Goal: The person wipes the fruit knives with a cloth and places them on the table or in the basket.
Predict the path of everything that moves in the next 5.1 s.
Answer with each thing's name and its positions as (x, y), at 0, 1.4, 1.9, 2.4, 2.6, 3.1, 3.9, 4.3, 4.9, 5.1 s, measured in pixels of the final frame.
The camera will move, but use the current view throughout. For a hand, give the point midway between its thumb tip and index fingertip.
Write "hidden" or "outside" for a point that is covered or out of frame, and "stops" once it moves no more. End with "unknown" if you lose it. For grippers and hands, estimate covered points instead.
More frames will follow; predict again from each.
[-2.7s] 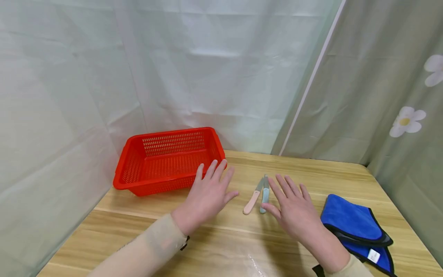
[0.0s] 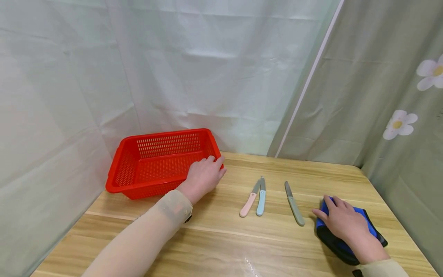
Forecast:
red plastic basket: (164, 164) (175, 160) stops
blue cloth with black trim: (348, 231) (343, 230) (336, 230) (335, 230) (335, 230) (338, 231) (320, 222) (312, 220) (306, 217) (306, 216)
left hand: (216, 167) (219, 176) (217, 179) (215, 179) (214, 180) (226, 186) (242, 194) (242, 196) (243, 202) (244, 203)
right hand: (313, 204) (313, 209) (305, 206) (308, 214) (307, 216) (311, 214) (293, 205) (288, 202) (283, 197) (282, 198)

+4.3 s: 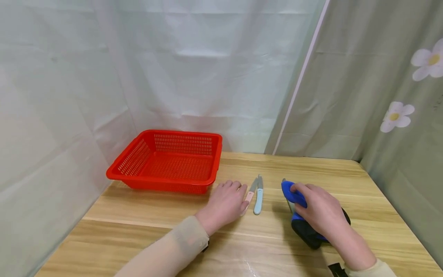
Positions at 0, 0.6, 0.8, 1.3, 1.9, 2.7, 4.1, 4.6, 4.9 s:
blue cloth with black trim: (311, 217) (305, 214) (304, 214) (304, 215) (301, 216) (290, 211) (266, 210) stops
pink-handled fruit knife: (249, 195) (250, 195) (251, 194) (251, 194) (248, 194) (242, 189) (234, 188) stops
left hand: (239, 195) (240, 202) (241, 202) (241, 204) (237, 201) (223, 198) (216, 196) stops
right hand: (286, 200) (281, 195) (279, 196) (279, 197) (277, 198) (268, 193) (242, 194) stops

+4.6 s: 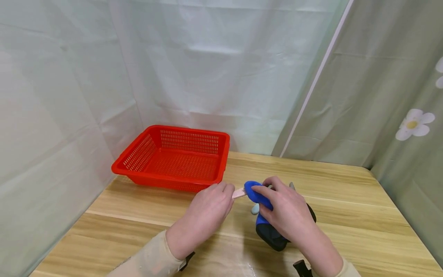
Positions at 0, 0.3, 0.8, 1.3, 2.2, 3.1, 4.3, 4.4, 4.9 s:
blue cloth with black trim: (273, 216) (275, 217) (281, 213) (288, 210) (274, 216) (279, 215) (292, 210) stops
right hand: (247, 198) (250, 197) (258, 193) (265, 190) (250, 198) (255, 196) (270, 189) stops

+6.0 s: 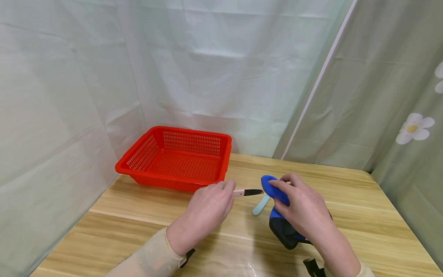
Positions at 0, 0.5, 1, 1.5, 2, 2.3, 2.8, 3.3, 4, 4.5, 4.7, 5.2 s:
blue cloth with black trim: (287, 213) (283, 215) (277, 220) (276, 219) (280, 218) (284, 216) (288, 214) (291, 212) (276, 219) (277, 219) (278, 218) (283, 216)
right hand: (265, 192) (259, 195) (252, 201) (252, 203) (256, 199) (260, 196) (265, 193) (268, 191) (251, 201) (252, 200) (255, 199) (259, 196)

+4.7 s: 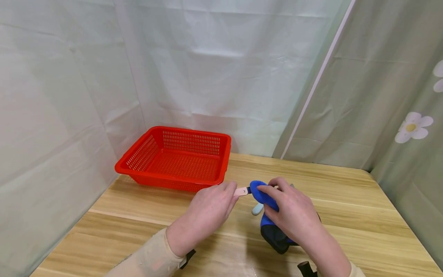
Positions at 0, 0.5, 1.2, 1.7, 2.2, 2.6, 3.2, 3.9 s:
blue cloth with black trim: (278, 217) (282, 215) (288, 213) (293, 211) (291, 211) (291, 209) (284, 208) (279, 211)
pink-handled fruit knife: (244, 191) (243, 190) (242, 189) (243, 188) (241, 187) (237, 179) (222, 163) (210, 153)
left hand: (228, 198) (228, 197) (226, 197) (225, 194) (223, 193) (217, 189) (206, 173) (198, 161)
right hand: (254, 199) (259, 195) (266, 192) (271, 189) (269, 189) (269, 188) (262, 187) (256, 190)

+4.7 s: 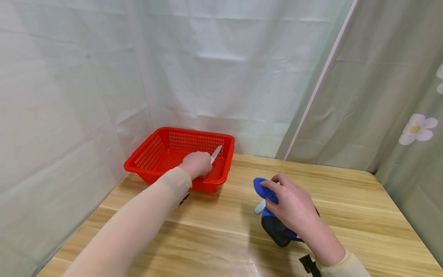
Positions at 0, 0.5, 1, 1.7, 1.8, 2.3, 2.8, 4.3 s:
blue cloth with black trim: (280, 213) (280, 215) (280, 217) (282, 217) (282, 217) (285, 217) (291, 218) (310, 221)
pink-handled fruit knife: (213, 159) (211, 165) (215, 170) stops
left hand: (200, 171) (202, 174) (204, 178) (206, 179) (207, 179) (204, 173) (208, 162) (236, 170)
right hand: (257, 193) (257, 195) (258, 197) (259, 197) (259, 197) (261, 197) (267, 197) (285, 199)

